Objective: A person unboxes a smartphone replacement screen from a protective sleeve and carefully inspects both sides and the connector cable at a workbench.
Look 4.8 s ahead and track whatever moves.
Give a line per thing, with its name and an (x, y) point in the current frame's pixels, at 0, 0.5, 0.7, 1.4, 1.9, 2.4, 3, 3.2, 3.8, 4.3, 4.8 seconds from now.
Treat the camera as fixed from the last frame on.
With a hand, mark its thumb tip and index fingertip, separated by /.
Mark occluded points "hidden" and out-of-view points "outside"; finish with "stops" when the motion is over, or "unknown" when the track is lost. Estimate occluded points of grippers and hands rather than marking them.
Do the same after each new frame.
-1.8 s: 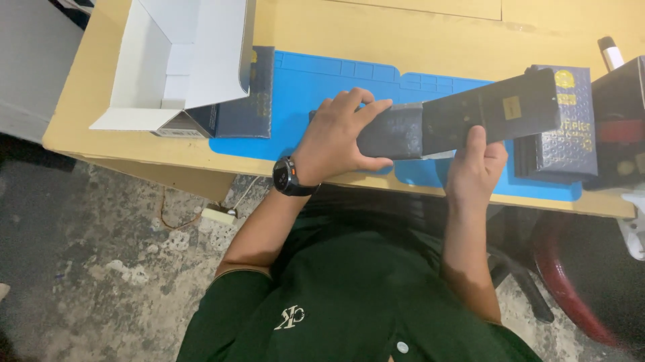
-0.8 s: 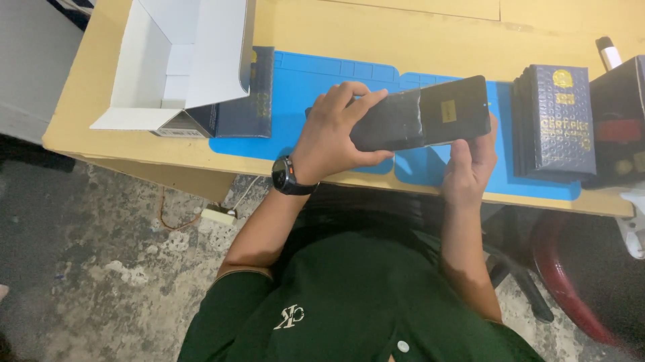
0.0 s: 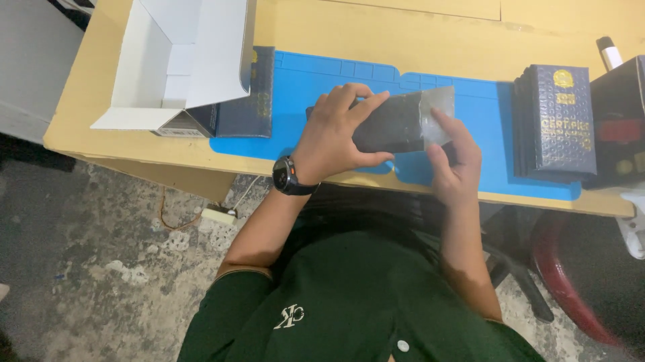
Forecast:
dark blue bubble sleeve with gold print: (375, 127) (391, 139) (394, 161) (381, 171) (382, 174) (380, 181) (380, 175) (380, 176) (392, 140) (423, 143) (586, 108)
left hand: (389, 156)/(389, 95) (392, 136)/(404, 97) (408, 156)/(417, 97) (387, 160)/(377, 146) (391, 163)/(397, 140) (387, 168)/(404, 154) (382, 158)/(387, 147) (382, 159)/(381, 152) (365, 148)/(362, 133) (387, 160)/(388, 147) (436, 319)/(431, 317)
right hand: (431, 145)/(435, 109) (460, 137)/(471, 107) (464, 137)/(477, 110) (421, 144)/(416, 138) (417, 162)/(404, 153) (413, 166)/(406, 163) (423, 151)/(416, 158) (423, 151)/(419, 161) (457, 167)/(407, 143) (471, 198)/(417, 160) (549, 149)/(575, 125)

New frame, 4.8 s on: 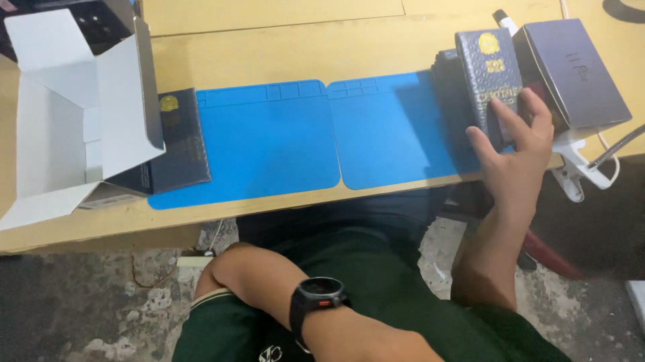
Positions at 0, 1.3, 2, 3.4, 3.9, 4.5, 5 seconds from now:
dark blue bubble sleeve with gold print: (179, 141) (179, 141) (187, 145) (331, 173) (335, 142) (303, 151) (302, 149)
left hand: (388, 348)/(387, 342) (313, 201)/(315, 199) (205, 153)/(199, 138) (321, 203)/(328, 185) (278, 162)/(260, 125) (278, 161)/(260, 118) (280, 160)/(278, 132)
right hand: (473, 130)/(488, 102) (373, 155)/(366, 149) (366, 162)/(359, 158) (354, 159)/(349, 139) (369, 144)/(375, 134) (347, 172)/(344, 123) (348, 170)/(354, 153)

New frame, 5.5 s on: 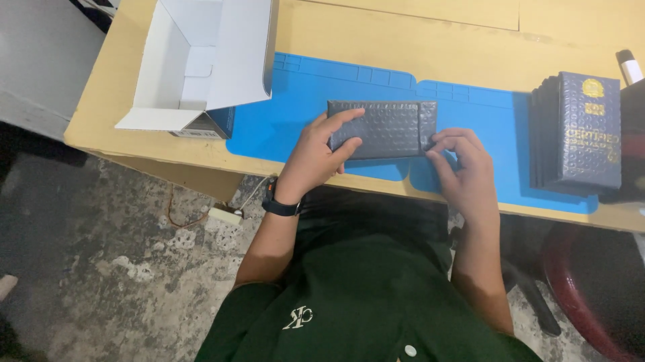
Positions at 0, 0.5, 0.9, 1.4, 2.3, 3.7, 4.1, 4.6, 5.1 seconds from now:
dark blue bubble sleeve with gold print: (382, 130) (380, 131) (385, 134) (389, 132) (381, 135) (391, 155) (392, 149) (365, 125) (386, 139)
left hand: (357, 136)/(361, 110) (356, 141)/(362, 111) (357, 145)/(366, 126) (359, 145)/(365, 125) (348, 140)/(356, 117) (357, 157)/(370, 137) (349, 147)/(360, 124) (325, 126)/(330, 105) (347, 150)/(354, 120)
right hand: (428, 150)/(433, 154) (410, 165)/(432, 157) (416, 161)/(434, 160) (431, 148)/(443, 166) (450, 151)/(457, 170) (445, 150)/(451, 165) (477, 147)/(478, 167) (530, 162)/(486, 159) (453, 153)/(451, 150)

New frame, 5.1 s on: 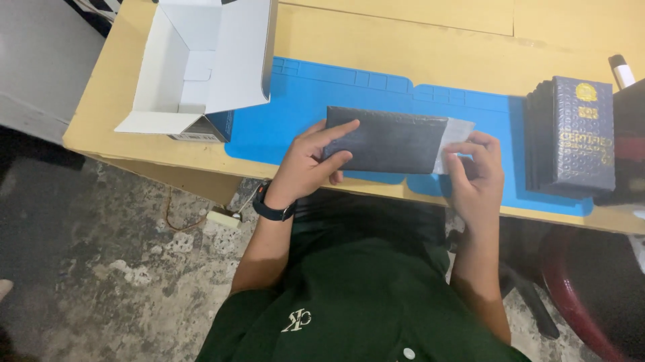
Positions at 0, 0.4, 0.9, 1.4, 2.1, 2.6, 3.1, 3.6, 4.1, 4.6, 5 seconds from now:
dark blue bubble sleeve with gold print: (384, 141) (389, 143) (390, 145) (390, 151) (352, 116) (308, 113) (321, 126) (315, 124) (379, 143) (379, 154) (379, 154)
black phone screen with flex cable: hidden hidden hidden hidden (476, 129) (493, 127) (493, 153) (486, 148) (484, 148) (430, 130) (412, 126)
clear protective film with yellow sticker: hidden hidden hidden hidden (478, 130) (495, 129) (495, 153) (488, 148) (486, 149) (432, 131) (414, 126)
left hand: (345, 151)/(352, 122) (355, 161)/(357, 111) (368, 171)/(357, 104) (361, 172)/(359, 118) (322, 127)/(292, 85) (275, 128)/(258, 106) (308, 146)/(312, 137) (308, 166)/(335, 155) (349, 174)/(387, 178) (381, 170)/(379, 149) (361, 155)/(365, 151)
right hand: (450, 154)/(448, 151) (442, 161)/(444, 148) (443, 162)/(443, 155) (439, 169)/(440, 169) (521, 148)/(516, 157) (536, 147)/(531, 121) (533, 148)/(521, 134) (531, 146)/(521, 133) (527, 148)/(525, 141) (491, 127)/(489, 131) (468, 135)/(471, 121)

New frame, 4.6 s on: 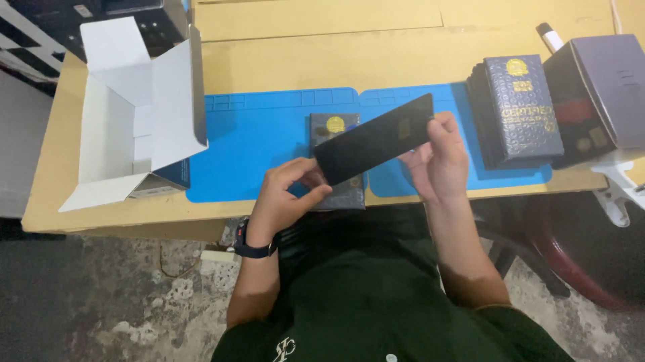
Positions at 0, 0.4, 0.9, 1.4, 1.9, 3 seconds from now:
black phone screen with flex cable: (374, 139) (358, 137) (354, 140) (355, 144) (338, 132) (324, 136)
clear protective film with yellow sticker: (376, 139) (360, 137) (356, 139) (357, 143) (351, 143) (330, 172)
left hand: (335, 187)/(330, 167) (317, 176)/(320, 171) (313, 179)/(315, 169) (315, 183)/(310, 149) (295, 168)/(283, 136) (273, 160)/(263, 142)
right hand: (431, 123)/(430, 126) (413, 134)/(413, 120) (417, 138)/(416, 129) (406, 148)/(406, 147) (389, 156)/(389, 158) (390, 162)/(389, 166)

